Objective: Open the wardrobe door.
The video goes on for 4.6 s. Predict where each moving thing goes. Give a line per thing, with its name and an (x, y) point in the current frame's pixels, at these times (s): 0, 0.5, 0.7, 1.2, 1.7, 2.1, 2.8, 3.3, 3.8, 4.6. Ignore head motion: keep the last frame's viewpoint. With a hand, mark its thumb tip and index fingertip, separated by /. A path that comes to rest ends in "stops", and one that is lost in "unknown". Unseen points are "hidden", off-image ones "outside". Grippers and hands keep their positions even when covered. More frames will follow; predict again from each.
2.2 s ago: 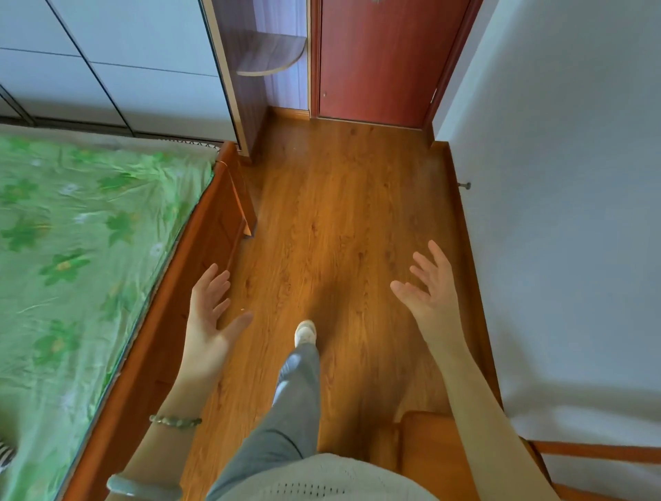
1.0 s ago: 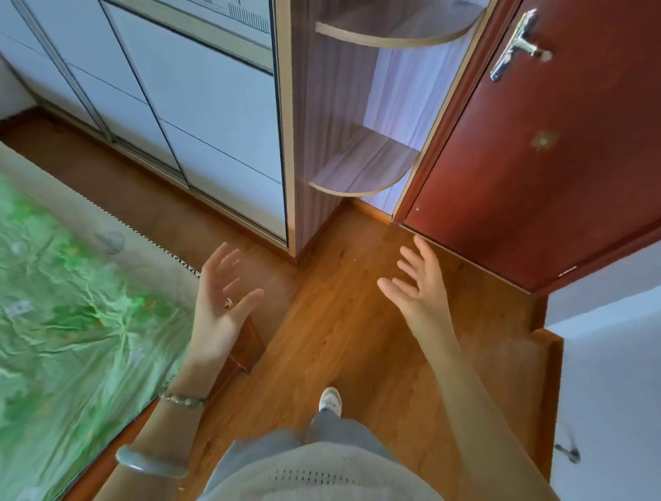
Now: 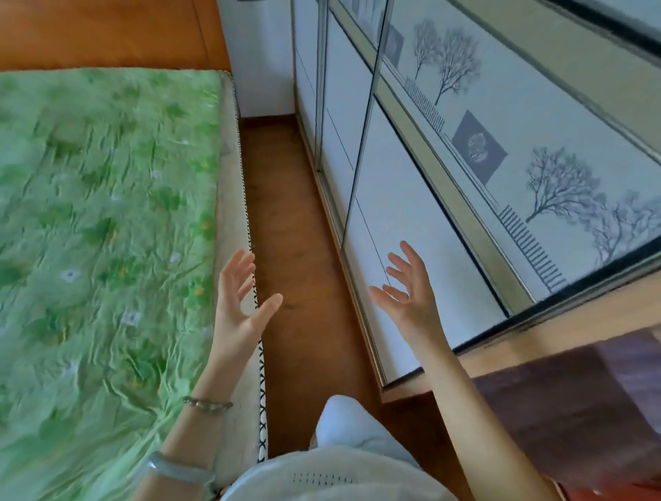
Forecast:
sliding wardrobe door with tree pattern: (353, 62) (353, 62) (353, 62) (353, 62) (353, 62) (353, 62) (383, 14) outside outside outside
left hand: (284, 295)/(251, 250) (265, 153)/(236, 127) (268, 107)/(242, 83) (270, 67)/(255, 49) (293, 35)/(296, 4) (314, 45)/(324, 18) (359, 56)/(371, 31) (357, 54)/(368, 27) (347, 39)/(356, 14) (333, 25)/(344, 1)
right hand: (367, 288)/(397, 242) (323, 146)/(341, 118) (315, 101)/(333, 77) (308, 67)/(325, 45) (319, 37)/(344, 18) (333, 39)/(357, 21) (371, 50)/(388, 14) (370, 45)/(383, 9) (354, 26)/outside (364, 9)/outside

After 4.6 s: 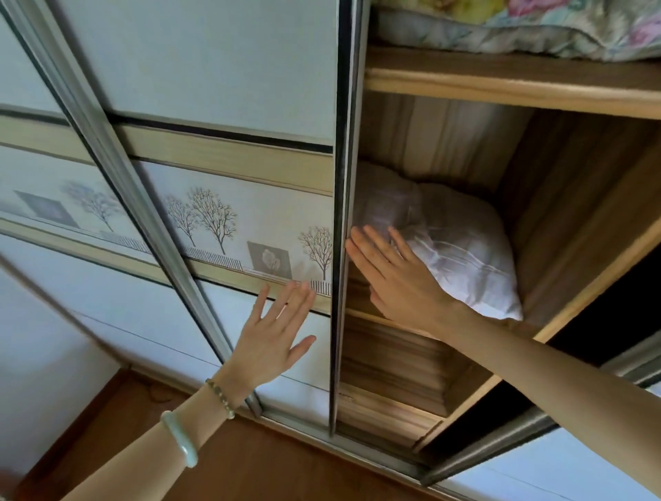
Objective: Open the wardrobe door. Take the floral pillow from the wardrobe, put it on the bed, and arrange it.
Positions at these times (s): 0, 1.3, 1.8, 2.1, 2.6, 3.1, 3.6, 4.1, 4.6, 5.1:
sliding wardrobe door with tree pattern: (212, 215) (132, 181) (126, 180) outside stops
floral pillow: (537, 23) (537, 23) (537, 23) (537, 23) (537, 23) outside outside outside outside (348, 70)
left hand: (314, 330)/(309, 287) (204, 283)/(190, 243) (199, 280)/(184, 244) (203, 254)/(195, 220) (253, 116)/(244, 54) (331, 13)/outside outside outside (165, 66)/(194, 16) (80, 37)/(51, 86)
right hand: (376, 283)/(350, 236) (221, 238)/(183, 201) (214, 238)/(177, 204) (217, 224)/(192, 200) (332, 87)/(300, 36) (472, 43)/outside (493, 13)/outside (509, 9)/outside (513, 172)/(481, 103) (407, 279)/(381, 253)

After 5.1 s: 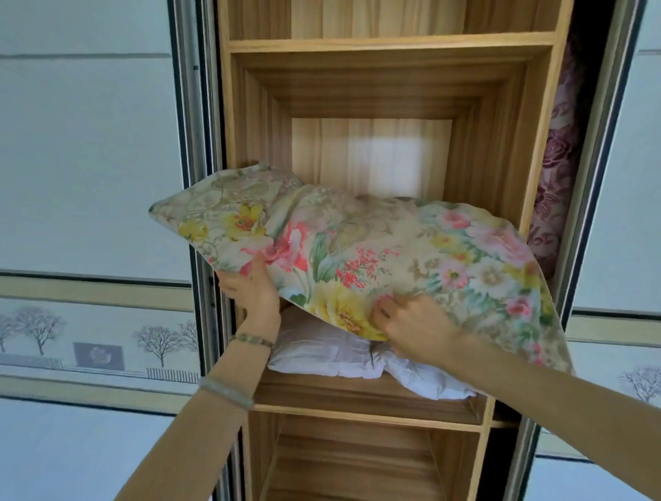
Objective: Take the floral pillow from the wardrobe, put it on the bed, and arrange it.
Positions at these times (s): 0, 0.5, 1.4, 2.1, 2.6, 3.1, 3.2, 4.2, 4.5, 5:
floral pillow: (372, 260) (380, 284) (371, 281) (337, 322) (474, 357) outside outside hidden hidden hidden
left hand: (258, 251)/(217, 269) (285, 253)/(259, 277) (281, 268)/(241, 278) (283, 288)/(257, 263) (413, 317)/(389, 288) (566, 377)/(553, 374) (589, 390)/(589, 370) unknown
right hand: (412, 339)/(399, 328) (348, 366)/(354, 362) (341, 192)/(361, 202) (394, 307)/(405, 282) (548, 366)/(574, 347) outside outside unknown

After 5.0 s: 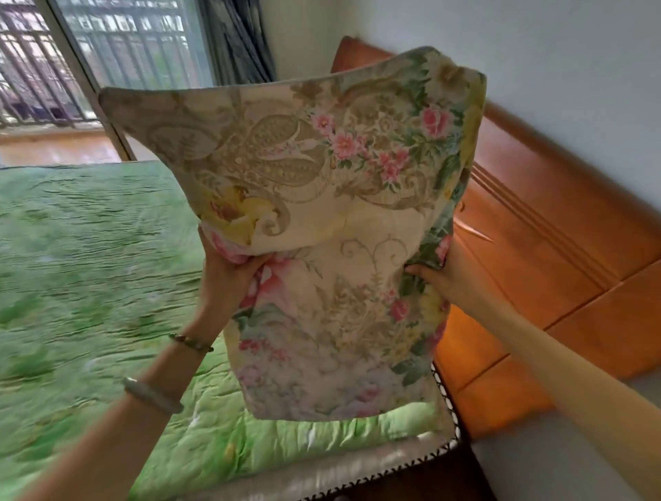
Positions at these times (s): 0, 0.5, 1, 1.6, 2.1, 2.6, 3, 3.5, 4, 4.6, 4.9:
floral pillow: (330, 258) (358, 310) (353, 310) (331, 304) (330, 303) (324, 291) (325, 294) (325, 299) (326, 300) (326, 295) (325, 295)
left hand: (273, 250)/(230, 225) (317, 298)/(287, 283) (315, 287)/(292, 276) (297, 281)/(284, 275) (269, 259)/(272, 271) (257, 238)/(256, 242) (259, 247)/(260, 259) (262, 274)/(264, 281) (268, 295)/(275, 299) (286, 244)/(283, 243) (289, 246)/(288, 246)
right hand: (403, 267)/(419, 223) (409, 311)/(416, 289) (384, 294)/(387, 286) (357, 281)/(366, 280) (351, 237)/(353, 244) (353, 223)/(352, 226) (356, 231)/(356, 239) (365, 258)/(364, 261) (364, 266)/(363, 271) (328, 236)/(328, 237) (328, 243)/(331, 243)

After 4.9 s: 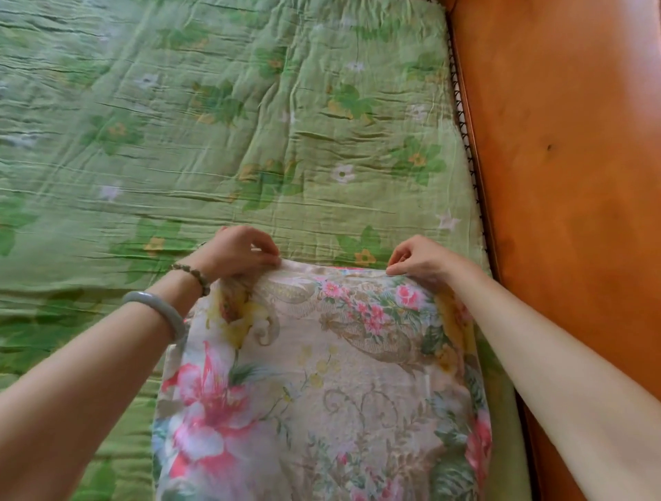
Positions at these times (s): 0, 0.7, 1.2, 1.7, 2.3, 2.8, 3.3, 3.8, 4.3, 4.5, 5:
floral pillow: (325, 460) (321, 453) (320, 495) outside outside outside outside outside outside outside outside
left hand: (278, 261)/(277, 257) (210, 250)/(192, 244) (152, 421)/(159, 450) outside outside outside outside outside outside outside outside
right hand: (384, 273)/(390, 273) (448, 264)/(456, 256) (481, 415)/(477, 445) outside outside outside outside outside outside outside outside

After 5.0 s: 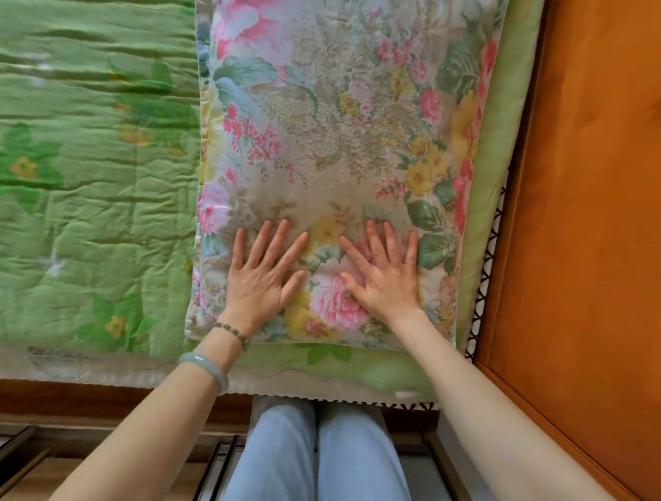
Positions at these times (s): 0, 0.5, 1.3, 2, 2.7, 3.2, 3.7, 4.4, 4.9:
floral pillow: (339, 122) (346, 115) (350, 90) (347, 104) (348, 109) (345, 105) (346, 84) (345, 109) (347, 112)
left hand: (302, 268)/(301, 232) (321, 187)/(314, 144) (329, 51)/outside outside outside outside outside (213, 45)/(186, 4) (297, 128)/(279, 89)
right hand: (343, 272)/(346, 235) (345, 182)/(357, 133) (370, 65)/(398, 8) outside outside outside outside (472, 28)/outside (394, 128)/(408, 85)

